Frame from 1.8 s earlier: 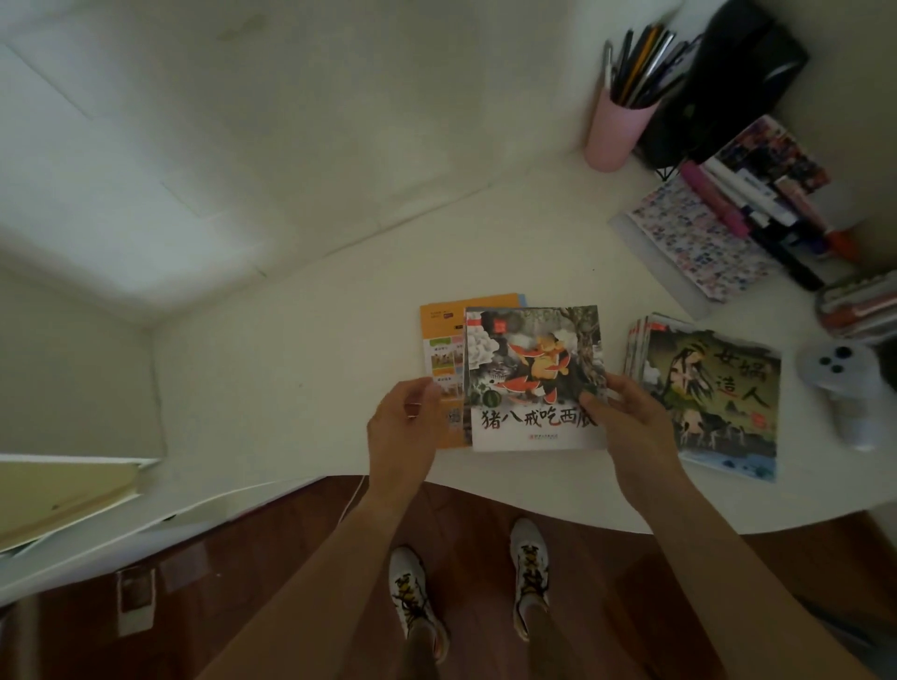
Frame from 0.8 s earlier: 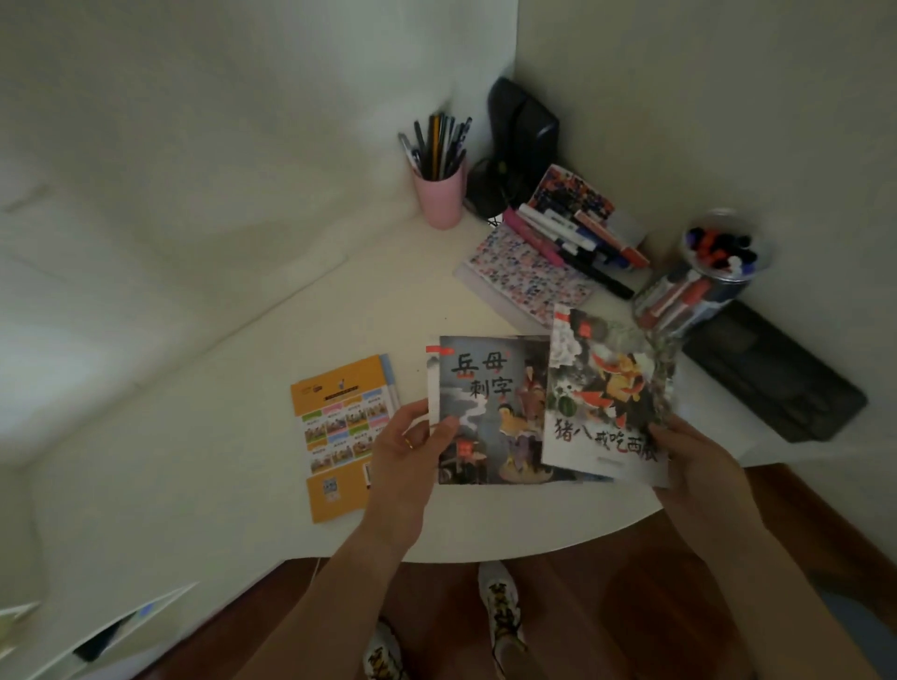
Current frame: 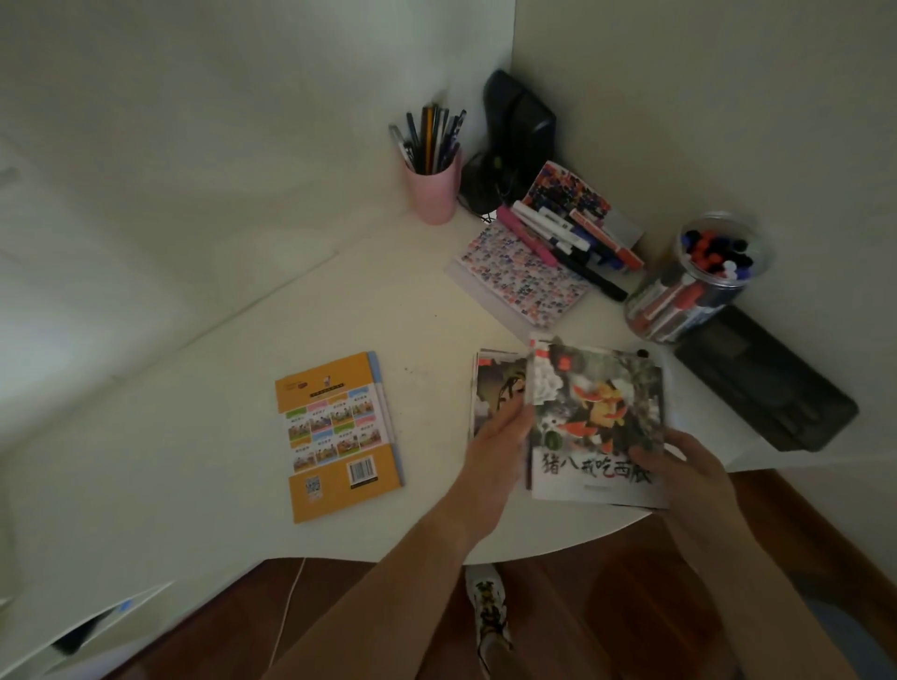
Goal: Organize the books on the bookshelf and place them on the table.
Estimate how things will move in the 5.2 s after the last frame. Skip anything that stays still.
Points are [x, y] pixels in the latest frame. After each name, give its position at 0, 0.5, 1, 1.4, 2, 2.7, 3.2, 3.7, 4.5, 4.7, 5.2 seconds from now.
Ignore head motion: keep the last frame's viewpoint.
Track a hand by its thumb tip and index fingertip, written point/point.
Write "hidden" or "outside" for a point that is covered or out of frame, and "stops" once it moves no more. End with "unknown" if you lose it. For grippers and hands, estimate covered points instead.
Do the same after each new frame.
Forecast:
white picture book with pig character (猪八戒吃西瓜): [597, 423] [632, 404] [597, 415] [537, 421] [520, 419] [520, 419] hidden hidden hidden hidden hidden
white and blue picture book (孔融让梨): [486, 401] [524, 409] [511, 415] hidden hidden hidden hidden hidden hidden hidden hidden
pair of orange and blue paperbacks (成语接龙): [338, 435] [338, 435] [338, 435] [338, 435] [344, 431] [245, 442] outside hidden hidden hidden hidden
left hand: [542, 407]/[549, 394] [463, 414]/[468, 395] [464, 423]/[463, 406] [495, 428]/[474, 387] [294, 459]/[269, 454] [165, 456]/[165, 426] unknown
right hand: [631, 451]/[637, 430] [664, 423]/[688, 406] [639, 436]/[655, 414] [562, 439]/[576, 427] [359, 430]/[389, 410] [239, 450]/[285, 395] outside unknown

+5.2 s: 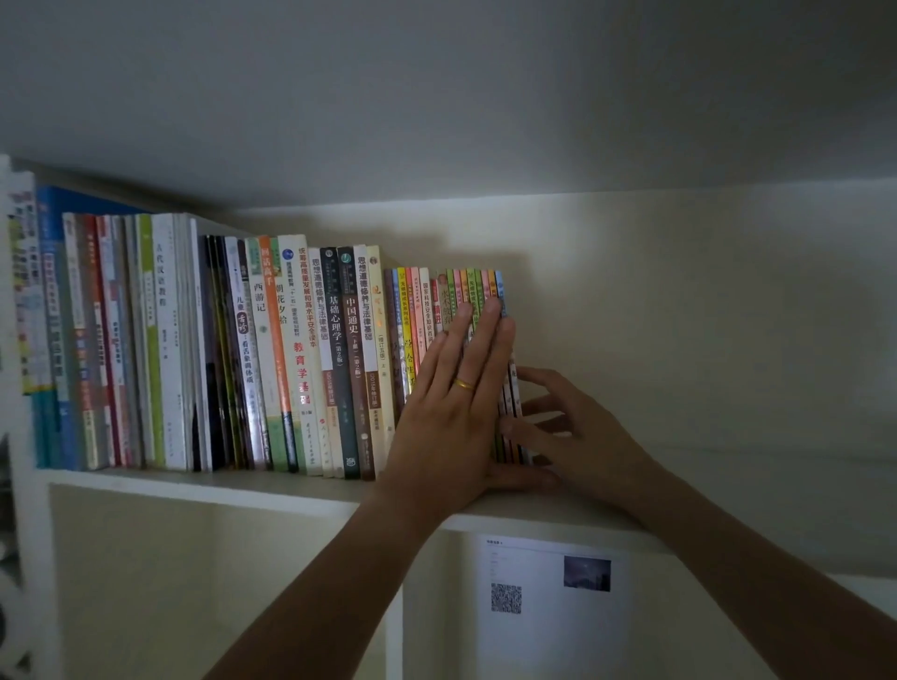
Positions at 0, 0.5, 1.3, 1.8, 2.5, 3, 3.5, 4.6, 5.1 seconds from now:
pair of orange and blue paperbacks (成语接龙): [512, 367] [530, 321] stops
left hand: [567, 471]/[500, 322] [393, 631]/[390, 558] outside outside outside outside outside outside outside
right hand: [499, 417]/[507, 364] [445, 632]/[456, 588] outside outside outside outside outside outside outside

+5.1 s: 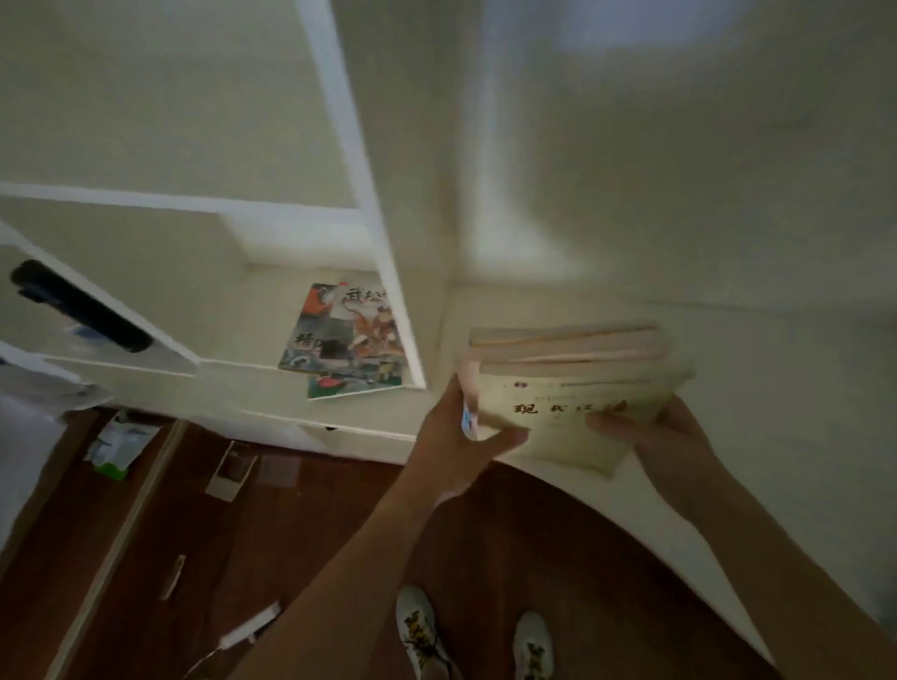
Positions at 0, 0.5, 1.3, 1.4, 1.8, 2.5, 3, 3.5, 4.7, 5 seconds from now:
peach salad cookbook (蔬果沙拉): [561, 351] [657, 365] [689, 309] [755, 186] hidden hidden hidden hidden hidden hidden
yellow textbook (现代汉语): [568, 414] [667, 401] [693, 387] [746, 334] hidden hidden hidden hidden hidden hidden
left hand: [524, 437]/[496, 388] [637, 417]/[598, 348] [642, 427]/[618, 369] [683, 397]/[644, 311] unknown
right hand: [593, 428]/[589, 382] [681, 435]/[683, 378] [709, 421]/[723, 353] [774, 385]/[787, 293] unknown

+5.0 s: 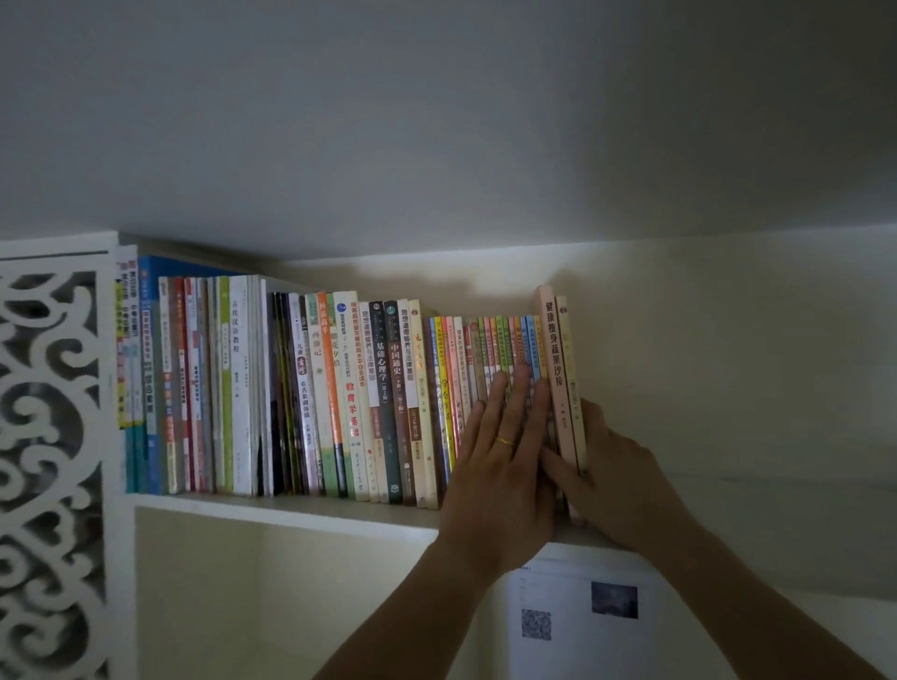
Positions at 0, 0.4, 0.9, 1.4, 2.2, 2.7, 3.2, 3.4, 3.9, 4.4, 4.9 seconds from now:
peach salad cookbook (蔬果沙拉): [558, 393] [565, 392] [603, 408] [434, 398] [411, 403] [294, 393] [224, 402] [228, 399] [173, 404] [187, 409] [172, 414]
yellow textbook (现代汉语): [573, 395] [583, 391] [645, 407] [462, 402] [432, 403] [311, 396] [242, 402] [245, 399] [212, 404] [239, 430] [227, 435]
pair of thin blue and yellow workbooks: [534, 358] [542, 410] stops
left hand: [559, 459]/[538, 388] [518, 491]/[522, 434] [450, 471]/[448, 410] [412, 494]/[426, 432] [390, 450]/[405, 384] [261, 452]/[236, 349] [208, 446]/[195, 362] [210, 451]/[214, 366] [223, 444]/[163, 370] [238, 444]/[187, 380] [220, 446]/[171, 377]
right hand: [538, 444]/[560, 389] [554, 442]/[575, 405] [593, 484]/[631, 460] [409, 494]/[462, 456] [389, 493]/[431, 465] [287, 531]/[304, 508] [213, 470]/[270, 490] [204, 479]/[273, 489] [220, 535]/[273, 437] [360, 438]/[403, 345] [349, 437]/[390, 334]

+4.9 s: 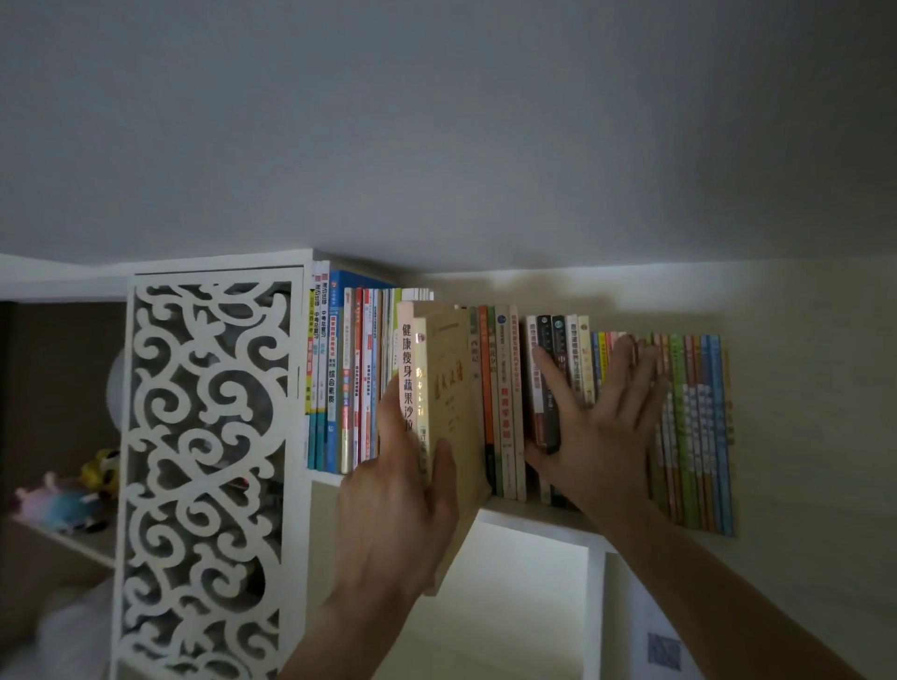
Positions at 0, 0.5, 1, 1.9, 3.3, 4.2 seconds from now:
peach salad cookbook (蔬果沙拉): [409, 407] [422, 402] [448, 416] [515, 373] [511, 328] [512, 399]
yellow textbook (现代汉语): [451, 428] [484, 423] [509, 457] [541, 375] [522, 325] [522, 361]
pair of thin blue and yellow workbooks: [723, 432] [738, 432] [774, 432] [774, 434] [706, 386] [703, 396]
bunch of books with dark and colorful spines: [610, 421] [631, 417] [660, 420] [661, 421] [608, 423] [608, 422]
left hand: [448, 436]/[405, 376] [483, 439]/[438, 372] [493, 458]/[469, 400] [550, 390]/[512, 342] [563, 418]/[534, 351] [595, 443]/[582, 376]
right hand: [509, 439]/[552, 347] [528, 446]/[620, 353] [560, 441]/[654, 353] [561, 446]/[654, 358] [643, 398]/[699, 409] [628, 455]/[731, 381]

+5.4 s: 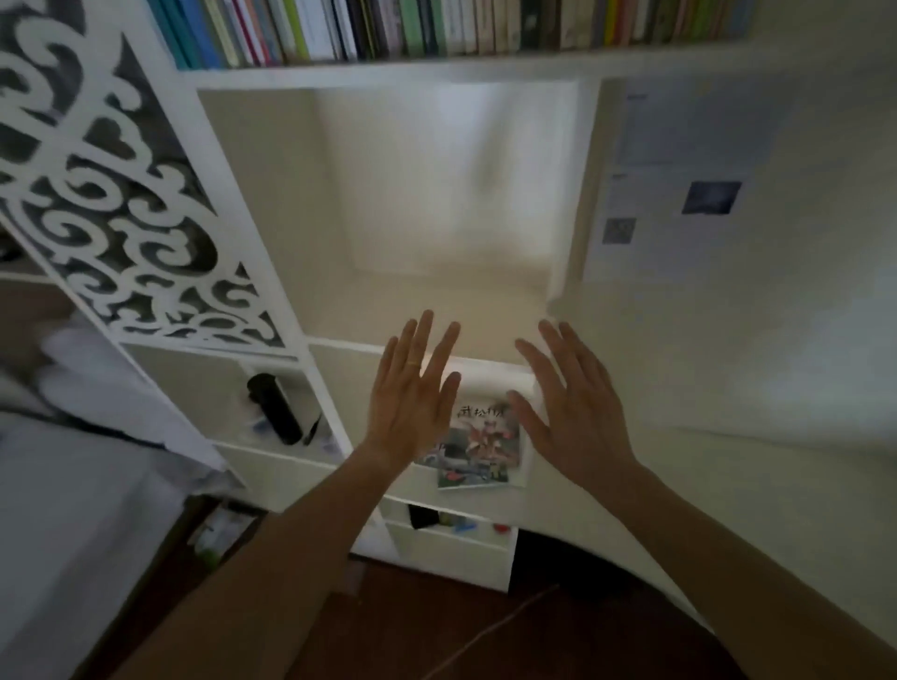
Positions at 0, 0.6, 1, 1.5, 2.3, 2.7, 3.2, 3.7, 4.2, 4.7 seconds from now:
picture book with tiger (武松打虎): [486, 435] [486, 435] [481, 438] [454, 466] [683, 525] [796, 574] [784, 596] outside [883, 643] outside
dark picture book with waves (精卫填海): [451, 446] [451, 446] [441, 451] [409, 464] [616, 500] [712, 536] hidden hidden hidden [894, 641]
green booklet with clock picture: [472, 478] [472, 478] [461, 482] [444, 512] [693, 484] [801, 541] [791, 572] outside [889, 561] outside
left hand: [454, 371]/[451, 324] [431, 442]/[421, 431] [444, 451]/[428, 450] [424, 465]/[424, 465] [633, 519]/[642, 494] [750, 561]/[756, 539] [771, 597]/[759, 558] outside [856, 597]/[860, 601] [866, 589]/[874, 599]
right hand: [515, 387]/[526, 343] [472, 451]/[479, 429] [479, 471]/[481, 455] [473, 465]/[487, 458] [718, 533]/[714, 523] [844, 590]/[843, 576] [814, 621]/[820, 589] outside outside outside

